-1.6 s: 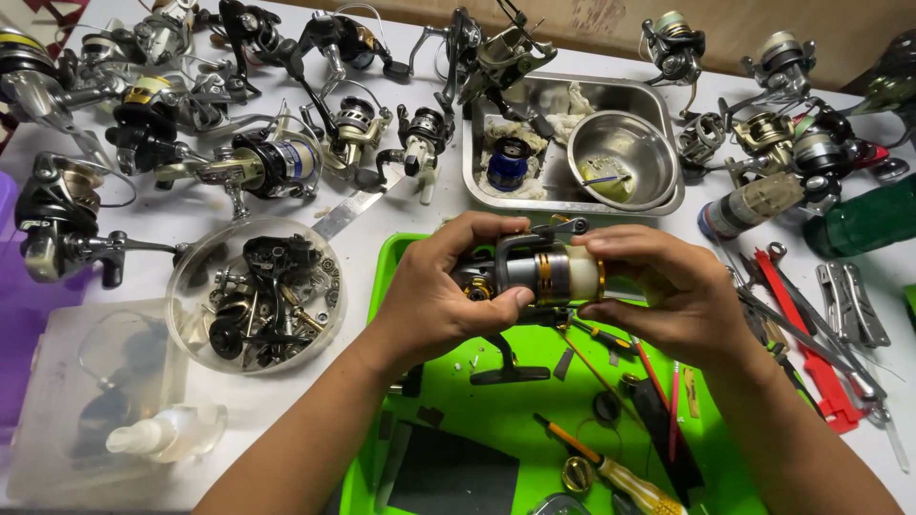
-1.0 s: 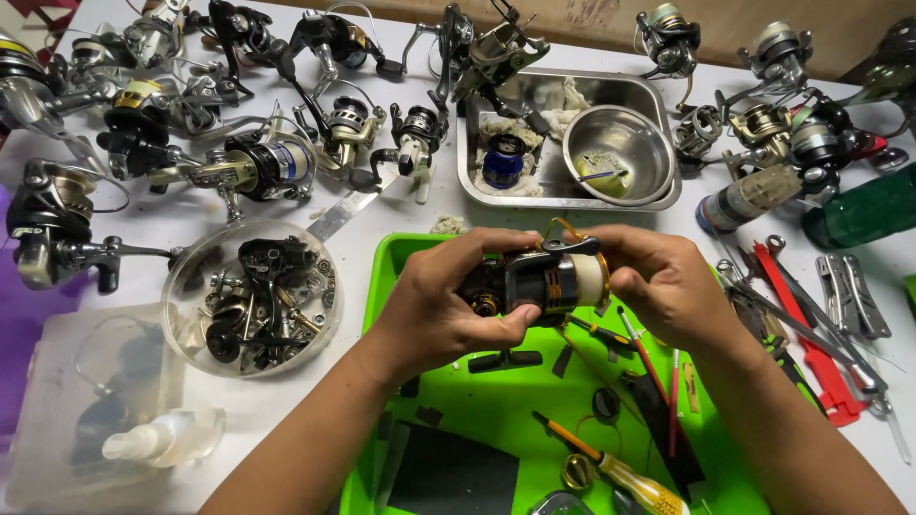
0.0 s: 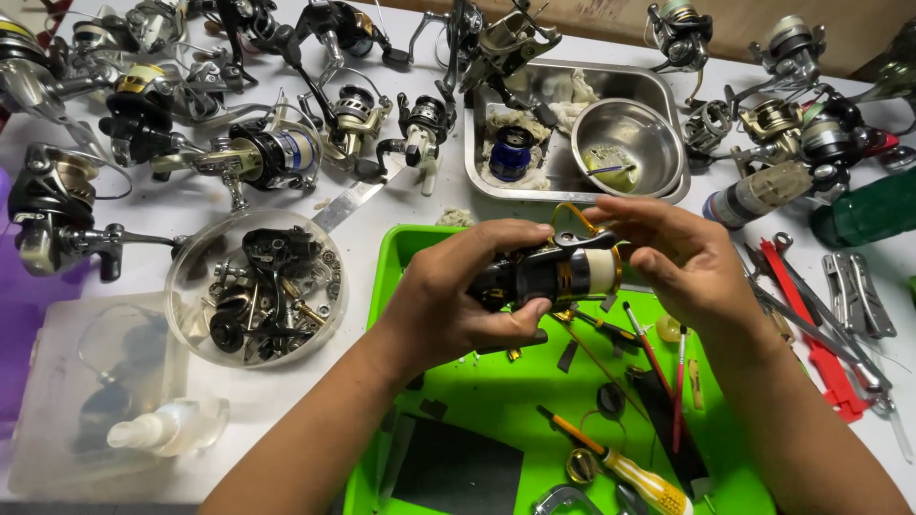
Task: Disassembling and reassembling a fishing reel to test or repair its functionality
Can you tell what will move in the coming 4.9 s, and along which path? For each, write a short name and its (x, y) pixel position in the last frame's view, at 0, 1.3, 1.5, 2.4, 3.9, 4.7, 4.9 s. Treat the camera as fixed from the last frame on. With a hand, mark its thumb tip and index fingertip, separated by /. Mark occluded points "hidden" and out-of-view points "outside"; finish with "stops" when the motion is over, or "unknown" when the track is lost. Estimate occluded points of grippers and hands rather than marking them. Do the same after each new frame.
black spinning reel body with gold bail: (518, 278) (502, 257) (503, 265) (519, 279) (471, 243) (486, 262) (489, 266)
gold and black spool with white line: (590, 272) (573, 255) (570, 270) (584, 284) (649, 238) stops
left hand: (540, 305)/(542, 235) (516, 267)/(519, 215) (520, 285)/(519, 227) (551, 307)/(537, 250) (460, 199)/(475, 196) (487, 222)/(498, 220) (498, 231)/(504, 226)
right hand: (638, 258)/(602, 205) (595, 303)/(598, 230) (588, 316)/(600, 242) (575, 324)/(581, 258) (654, 214)/(592, 202) stops

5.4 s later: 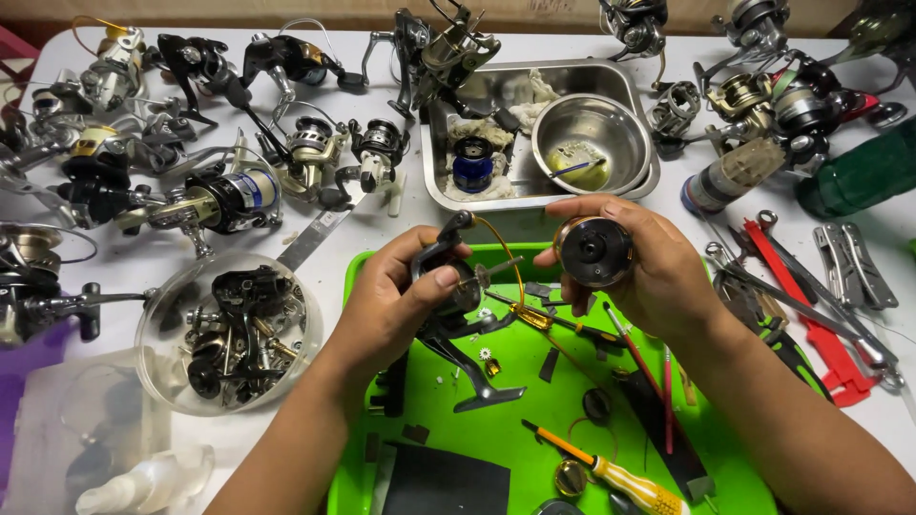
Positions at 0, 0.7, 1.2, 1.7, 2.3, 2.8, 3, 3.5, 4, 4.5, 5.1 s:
black spinning reel body with gold bail: (448, 293) (457, 305) (451, 304) (411, 266) (399, 263) (427, 286) (440, 289) (442, 293) (393, 262) (354, 250) (354, 246)
gold and black spool with white line: (594, 250) (600, 250) (597, 250) (656, 206) (567, 395) (552, 402) stops
small silver washer: hidden hidden hidden hidden hidden (452, 256) (463, 289) (498, 286) (534, 353) hidden hidden
left hand: (453, 275)/(463, 261) (453, 314)/(462, 274) (445, 310)/(451, 262) (388, 239)/(410, 229) (369, 223)/(396, 222) (420, 252)/(432, 243) (446, 282)/(447, 258) (448, 287)/(448, 264) (361, 229)/(389, 219) (311, 223)/(347, 210) (313, 212)/(350, 197)
right hand: (606, 207)/(551, 210) (619, 207)/(563, 205) (616, 210)/(562, 205) (701, 149)/(599, 172) (547, 381)/(532, 376) (544, 356)/(553, 344) (500, 305)/(511, 251) (489, 293)/(501, 280) (531, 372)/(535, 341) (496, 346)/(500, 352) (497, 362)/(492, 353)

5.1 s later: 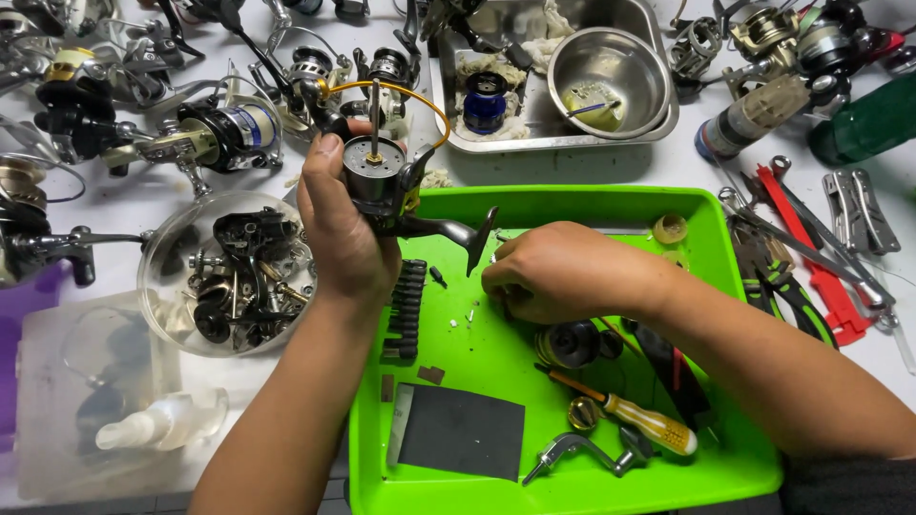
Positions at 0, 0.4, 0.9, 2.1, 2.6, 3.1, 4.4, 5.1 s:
black spinning reel body with gold bail: (375, 175) (378, 176) (382, 175) (448, 188) (435, 207) (446, 220) (482, 243) (482, 243)
small dark bearing: hidden hidden hidden (613, 206) (614, 198) (642, 220) (644, 249) (488, 198)
left hand: (333, 134)/(370, 122) (334, 134)/(373, 123) (340, 137)/(376, 130) (426, 152)/(437, 145) (420, 188)/(407, 170) (428, 203)/(404, 191) (627, 264)/(649, 250) (474, 212)/(484, 195)
right hand: (514, 304)/(508, 296) (526, 287)/(518, 281) (526, 242)/(521, 233) (624, 209)/(615, 207) (619, 200)/(620, 201) (645, 229)/(646, 211) (636, 263)/(637, 227) (589, 381)/(562, 302)

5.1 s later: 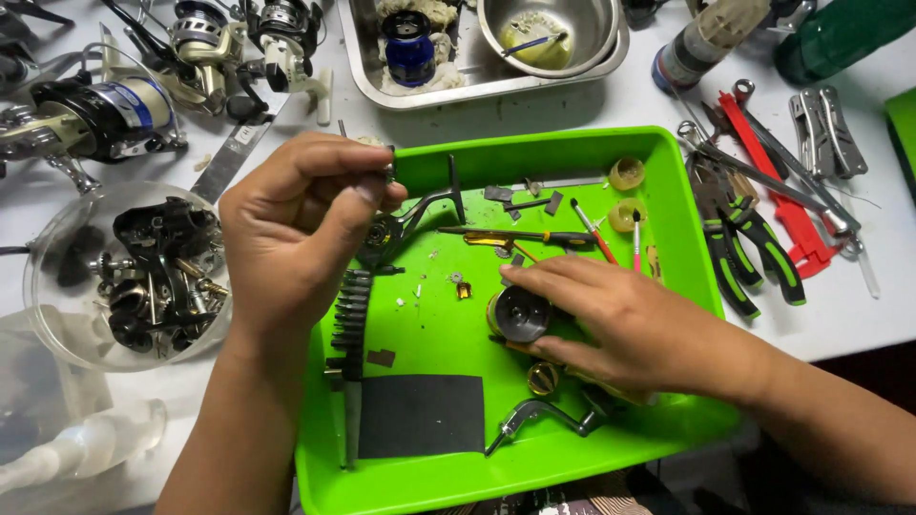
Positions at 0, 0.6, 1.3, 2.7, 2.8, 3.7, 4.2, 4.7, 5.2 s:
gold and black spool with white line: (520, 313) (504, 331) stops
small dark bearing: (389, 167) (387, 160) (399, 178) (461, 139) (465, 140) (467, 150) (480, 164) (482, 170) (485, 176)
yellow and white handled screwdriver: (601, 383) (605, 364) stops
left hand: (376, 185)/(384, 165) (378, 185)/(367, 162) (397, 192)/(393, 166) (457, 154)/(459, 125) (461, 161)/(466, 128) (470, 177)/(466, 134) (473, 188)/(475, 140) (476, 191)/(479, 149) (476, 183)/(485, 155)
right hand: (540, 351)/(504, 272) (586, 205)/(562, 185) (575, 213)/(575, 201) (484, 165)/(475, 135) (479, 162)/(473, 134) (494, 149)/(476, 146) (498, 151)/(484, 148) (494, 155)/(489, 158) (492, 161)/(490, 165)

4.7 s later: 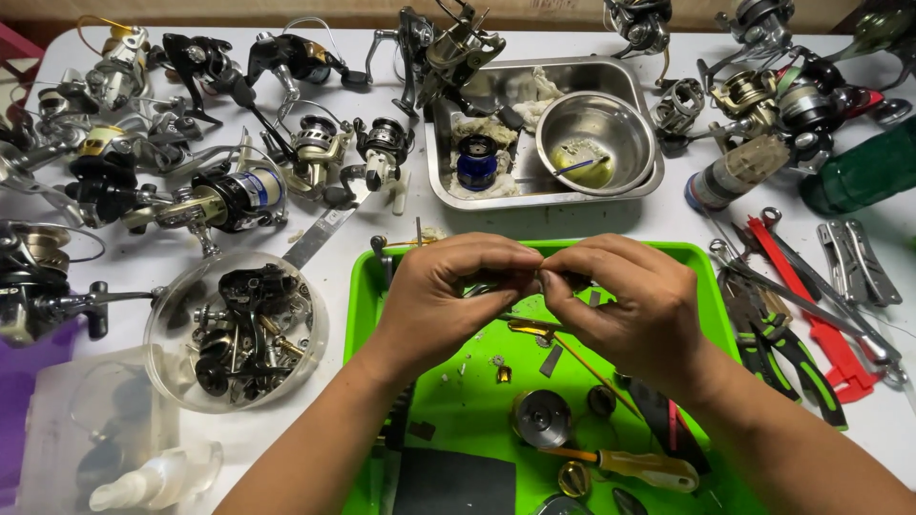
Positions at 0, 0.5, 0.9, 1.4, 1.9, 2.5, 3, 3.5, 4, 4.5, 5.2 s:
small dark bearing: (538, 276) (541, 282) (541, 281) (538, 273) (535, 271) (534, 272) (533, 259) (523, 260) (526, 262) (522, 268) (528, 270)
left hand: (531, 292)/(538, 259) (532, 286)/(543, 267) (531, 286)/(543, 273) (531, 282)/(539, 260) (531, 283)/(537, 255) (529, 286)/(535, 255) (529, 282)/(529, 253) (520, 275)/(520, 245) (518, 268)/(517, 209) (522, 280)/(517, 207) (526, 286)/(517, 203)
right hand: (549, 265)/(546, 268) (547, 269)/(545, 274) (549, 273)/(545, 277) (549, 266)/(540, 266) (549, 260)/(541, 267) (546, 262)/(540, 269) (545, 263)/(538, 262) (540, 269)/(527, 245) (534, 272)/(516, 240) (538, 281)/(523, 258) (540, 286)/(530, 250)

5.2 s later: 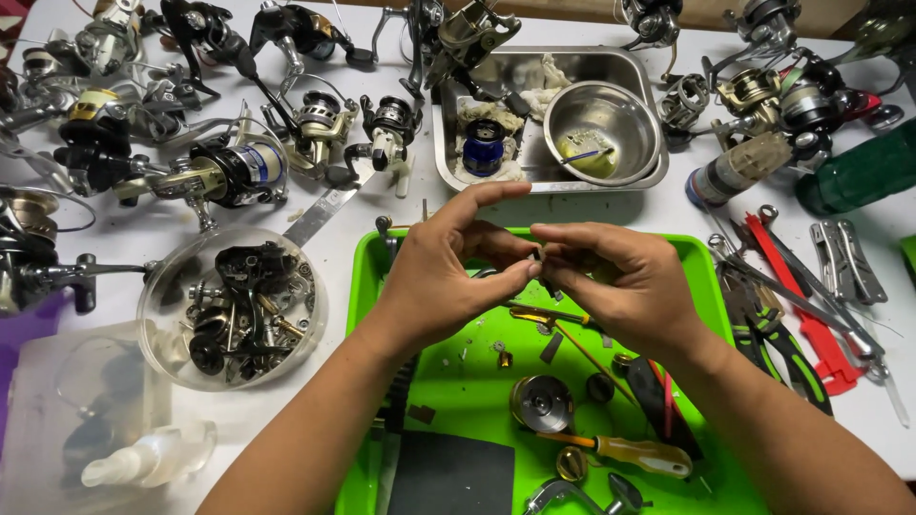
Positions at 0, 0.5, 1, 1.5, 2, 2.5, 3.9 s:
left hand: (536, 270)/(530, 186) (535, 270)/(526, 194) (528, 268)/(521, 214) (530, 277)/(525, 210) (527, 278)/(519, 204) (527, 283)/(527, 209) (522, 275)/(520, 205)
right hand: (546, 273)/(539, 235) (545, 271)/(549, 232) (542, 275)/(535, 253) (538, 279)/(525, 258) (531, 277)/(520, 258) (531, 281)/(521, 263) (536, 271)/(521, 253)

